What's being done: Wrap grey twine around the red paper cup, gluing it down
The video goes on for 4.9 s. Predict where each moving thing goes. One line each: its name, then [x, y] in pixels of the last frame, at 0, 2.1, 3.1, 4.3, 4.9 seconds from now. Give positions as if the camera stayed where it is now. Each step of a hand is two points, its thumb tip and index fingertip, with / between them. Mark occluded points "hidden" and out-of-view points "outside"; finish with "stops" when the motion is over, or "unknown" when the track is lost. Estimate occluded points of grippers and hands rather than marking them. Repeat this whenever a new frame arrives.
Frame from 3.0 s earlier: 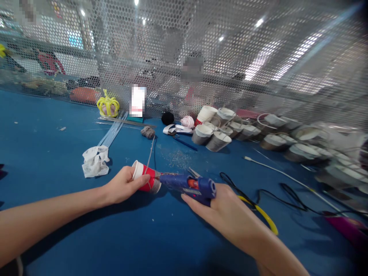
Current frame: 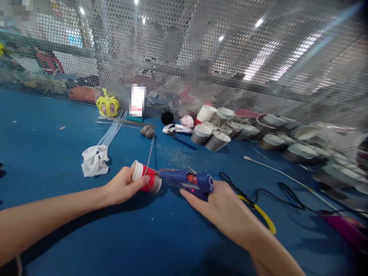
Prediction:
red paper cup: [146, 178] [150, 185] [153, 195] stops
blue hot glue gun: [188, 182] [198, 160] stops
grey twine: [151, 152] [151, 152] [166, 159] [158, 162] [157, 164]
left hand: [150, 177]/[152, 185] [151, 187]/[141, 197] [156, 195]/[150, 205] [151, 201]/[141, 210] [153, 196]/[145, 207]

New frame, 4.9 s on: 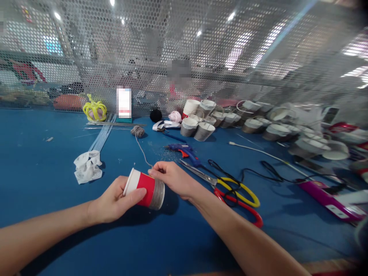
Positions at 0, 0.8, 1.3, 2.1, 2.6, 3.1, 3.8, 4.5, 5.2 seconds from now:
red paper cup: [145, 190] [145, 190] [145, 184] [140, 179] [142, 184] [141, 178] [139, 175] stops
blue hot glue gun: [185, 152] [185, 152] [185, 152] [185, 152] [185, 152] [183, 150] [182, 165] [177, 177] [176, 182]
grey twine: [147, 160] [146, 161] [145, 162] [133, 149] stops
left hand: [146, 190]/[140, 202] [146, 187]/[144, 201] [145, 190]/[144, 200] [143, 167]/[145, 176] [146, 176]/[143, 188] [143, 171]/[146, 183] [141, 166]/[143, 179] [141, 165]/[147, 174] [140, 165]/[146, 175]
right hand: [148, 171]/[152, 178] [147, 172]/[151, 179] [154, 159]/[157, 170] [149, 186]/[145, 168] [157, 157]/[145, 165] [188, 157]/[189, 157] [176, 176]/[177, 180] [173, 184]/[180, 190] [177, 187]/[181, 195]

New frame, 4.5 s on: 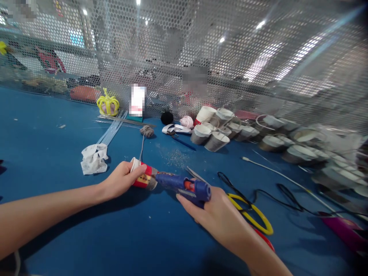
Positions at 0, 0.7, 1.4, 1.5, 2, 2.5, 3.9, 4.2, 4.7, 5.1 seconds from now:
right hand: [180, 192]/[186, 199] [183, 196]/[186, 205] [182, 194]/[185, 202] [182, 192]/[185, 200] [181, 191]/[183, 196] [180, 188]/[191, 200] [183, 191]/[190, 202] [182, 190]/[191, 202] [183, 194]/[189, 203] [184, 199]/[188, 208]

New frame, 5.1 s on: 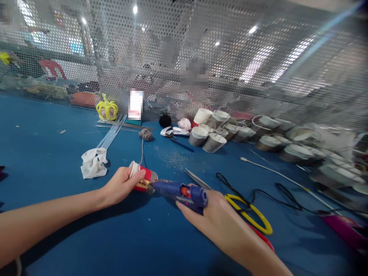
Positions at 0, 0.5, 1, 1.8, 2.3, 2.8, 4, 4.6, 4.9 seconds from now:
blue hot glue gun: [182, 192] [183, 188] [182, 181] [181, 179] [182, 179] [187, 185] [184, 193] [184, 182] [181, 178]
right hand: [181, 200]/[186, 208] [182, 195]/[190, 207] [179, 189]/[194, 206] [177, 187]/[193, 204] [177, 188]/[193, 205] [182, 194]/[195, 209] [182, 200]/[191, 211] [181, 190]/[192, 205] [177, 187]/[186, 200]

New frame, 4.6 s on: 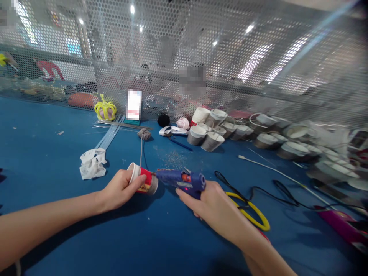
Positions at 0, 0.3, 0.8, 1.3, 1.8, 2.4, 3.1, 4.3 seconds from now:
red paper cup: [143, 179] [143, 180] [144, 179] [146, 183] [147, 188] [148, 194] [148, 198] [145, 192]
blue hot glue gun: [182, 180] [179, 176] [187, 148] [189, 159] stops
grey twine: [141, 153] [141, 153] [141, 153] [141, 153] [160, 153] [168, 154] [162, 160] [154, 158]
left hand: [145, 177]/[146, 186] [145, 176]/[144, 187] [144, 180]/[145, 191] [147, 188]/[146, 199] [148, 184]/[149, 196] [152, 187]/[153, 198] [149, 196]/[150, 209] [144, 187]/[147, 200]
right hand: [179, 188]/[190, 203] [175, 185]/[185, 198] [187, 153]/[188, 161] [160, 154]/[162, 167] [158, 156]/[157, 163] [172, 152]/[172, 161] [164, 156]/[164, 164] [151, 170]/[155, 180]

